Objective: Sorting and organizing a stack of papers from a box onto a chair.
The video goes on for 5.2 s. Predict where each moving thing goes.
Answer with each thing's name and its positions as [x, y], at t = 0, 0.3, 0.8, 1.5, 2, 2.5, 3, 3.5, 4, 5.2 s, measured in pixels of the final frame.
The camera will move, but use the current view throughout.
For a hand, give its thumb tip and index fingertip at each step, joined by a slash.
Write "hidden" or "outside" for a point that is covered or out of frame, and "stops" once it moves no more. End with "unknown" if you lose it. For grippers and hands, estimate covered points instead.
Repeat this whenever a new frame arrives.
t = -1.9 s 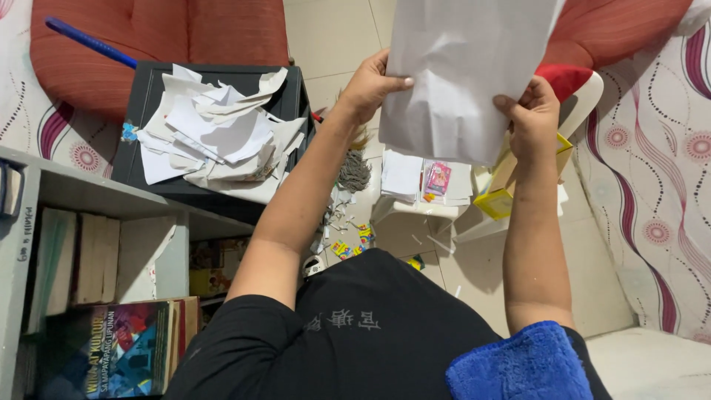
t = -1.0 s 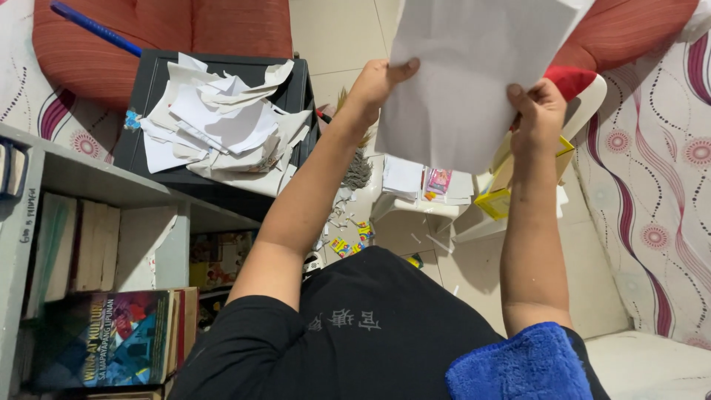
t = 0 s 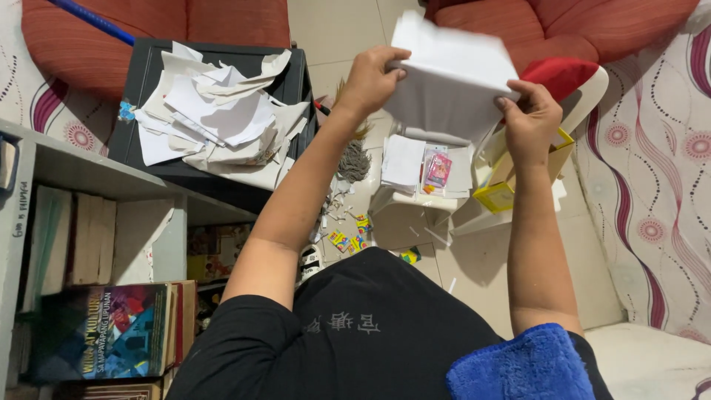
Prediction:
creased white paper sheet: [450, 78] [447, 92] [467, 85] [439, 84] [441, 149] [452, 126] [461, 145] [431, 90] [473, 77] [433, 130]
left hand: [404, 73]/[409, 55] [411, 64]/[414, 62] [449, 46]/[419, 27] [416, 42]/[403, 72] [448, 105]/[456, 102] [420, 53]/[422, 57] [452, 118]/[444, 115] [423, 73]/[418, 75] [401, 56]/[407, 56] [419, 128]/[412, 122]
right hand: [498, 99]/[510, 82] [493, 110]/[502, 94] [487, 83]/[479, 78] [457, 98]/[464, 116] [452, 121]/[466, 121] [479, 116]/[496, 122] [473, 128]/[485, 128] [552, 115]/[556, 114] [494, 113]/[499, 104] [444, 141]/[440, 140]

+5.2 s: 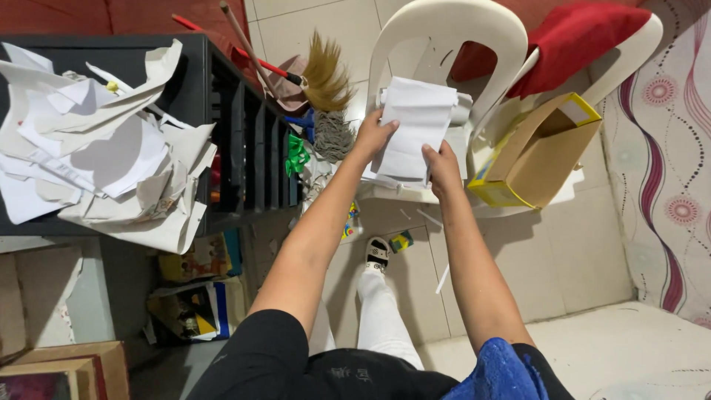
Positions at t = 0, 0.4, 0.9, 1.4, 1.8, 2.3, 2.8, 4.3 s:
creased white paper sheet: [414, 128] [403, 132] [389, 144] [368, 164] stops
crumpled torn grayish paper: [111, 106] [111, 106] [111, 106] [111, 106] [111, 106] [111, 106] [15, 1] [93, 144]
left hand: [397, 125]/[390, 113] [381, 136]/[379, 124] [371, 150]/[368, 143] [373, 152]/[367, 125] [291, 100]/[272, 48] [7, 117]/outside [3, 65]/[15, 37] outside
right hand: [429, 144]/[424, 140] [414, 145]/[423, 139] [396, 158]/[410, 147] [375, 158]/[389, 135] [282, 120]/[283, 70] [61, 130]/outside outside [207, 49]/[201, 36]

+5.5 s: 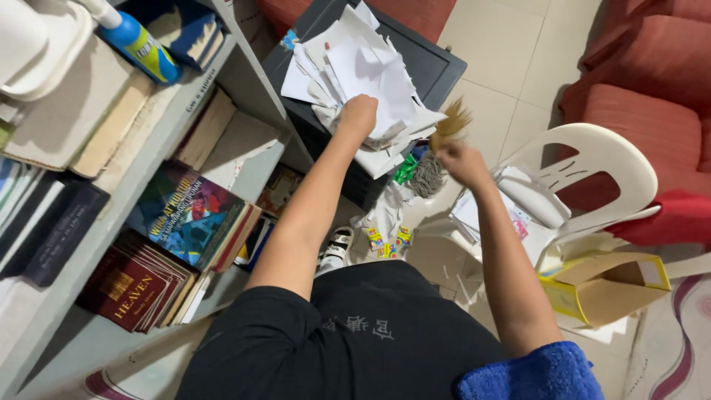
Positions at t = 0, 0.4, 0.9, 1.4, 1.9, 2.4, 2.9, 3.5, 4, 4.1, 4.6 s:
curled white paper sheet: [373, 80] [383, 84] [396, 85] [420, 48] [434, 64] [443, 62] [502, 59] [500, 78] [529, 71] [532, 69] [517, 73]
left hand: [373, 118]/[372, 110] [384, 130]/[382, 120] [376, 61]/[350, 18] [396, 32]/[394, 20] [390, 33]/[401, 31] [409, 12]/outside [450, 39]/[431, 10] [465, 23]/[458, 37] [477, 35]/[474, 43] [479, 57]/[469, 49] [453, 54]/[461, 51]
right hand: [438, 156]/[442, 144] [420, 108]/[430, 96] [434, 61]/[434, 60] [442, 73]/[454, 43] [493, 53]/[487, 45] [472, 69]/[471, 69] [527, 77]/[534, 65] [526, 109]/[526, 98] [549, 105]/[552, 99] [554, 102]/[567, 91] [567, 100]/[560, 89]

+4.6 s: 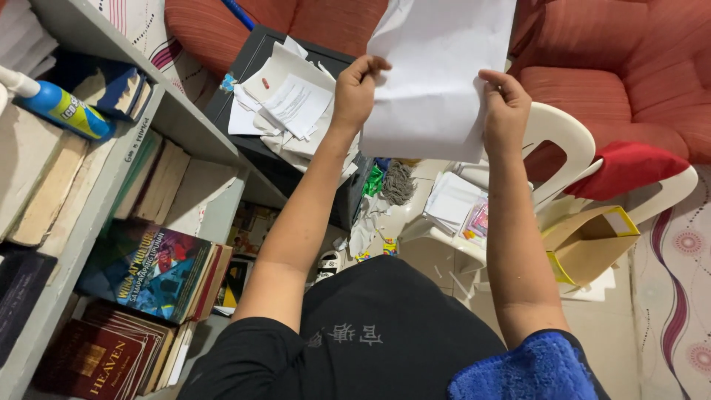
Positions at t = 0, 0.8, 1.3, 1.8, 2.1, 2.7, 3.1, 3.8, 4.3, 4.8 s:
curled white paper sheet: [435, 72] [440, 64] [448, 61] [442, 113] [467, 84] [445, 106] [447, 112] [457, 73] [473, 96] [513, 122]
left hand: [378, 69]/[384, 64] [393, 79]/[396, 59] [391, 73]/[399, 65] [418, 74]/[430, 68] [420, 52]/[406, 39] [427, 67]/[435, 60] [434, 65]/[443, 72] [424, 80]/[417, 84] [440, 92]/[437, 92] [484, 108]/[479, 96]
right hand: [489, 85]/[480, 76] [483, 82]/[491, 68] [489, 89]/[493, 74] [453, 110]/[462, 82] [489, 90]/[485, 78] [466, 115]/[465, 98] [481, 97]/[474, 99] [482, 91]/[479, 109] [508, 105]/[498, 120] [538, 141]/[531, 153]

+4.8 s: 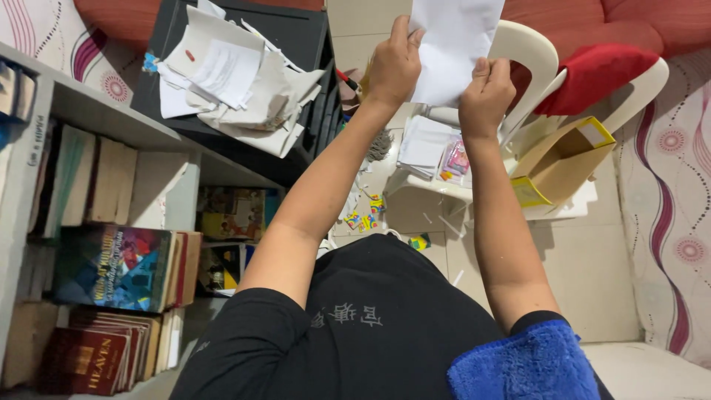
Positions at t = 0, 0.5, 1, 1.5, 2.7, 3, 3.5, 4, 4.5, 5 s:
curled white paper sheet: [453, 42] [464, 54] [475, 52] [481, 71] [443, 129] [437, 135] [420, 137] stops
printed white paper form: [227, 72] [227, 72] [227, 72] [227, 72] [227, 72] [227, 72] [227, 72] [227, 72] [227, 72] [252, 64]
left hand: [419, 33]/[411, 21] [425, 51]/[418, 39] [438, 56]/[433, 49] [448, 67]/[447, 60] [425, 135]/[426, 127] [419, 143]/[423, 135] [436, 142]/[435, 121] [372, 64]/[362, 30] [234, 92]/[197, 76] [224, 50]/[218, 41]
right hand: [483, 58]/[479, 73] [483, 80]/[483, 86] [497, 82]/[495, 89] [507, 72]/[519, 75] [449, 144]/[453, 142] [443, 148]/[454, 140] [434, 144]/[454, 126] [371, 69]/[382, 32] [285, 88]/[286, 44] [265, 73]/[272, 34]

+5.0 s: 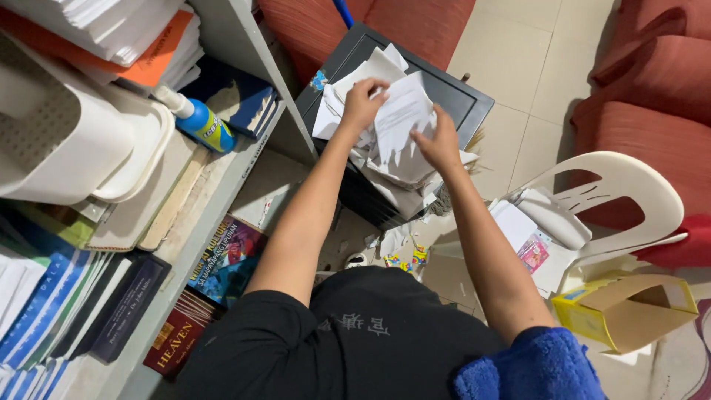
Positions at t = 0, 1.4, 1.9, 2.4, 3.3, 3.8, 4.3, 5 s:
printed white paper form: [402, 116] [468, 99] [527, 150] [568, 205] [613, 226] [544, 225] [520, 220] [513, 220]
left hand: [387, 96]/[386, 87] [424, 83]/[415, 78] [483, 132]/[489, 108] [531, 194]/[537, 202] [579, 220]/[568, 199] [534, 215]/[530, 210] [499, 209]/[494, 205] [505, 230]/[512, 216]
right hand: [414, 131]/[436, 103] [504, 117]/[508, 110] [576, 176]/[574, 173] [603, 216]/[610, 206] [601, 248]/[600, 239] [539, 241]/[546, 237] [534, 239]/[545, 238] [517, 236]/[520, 223]

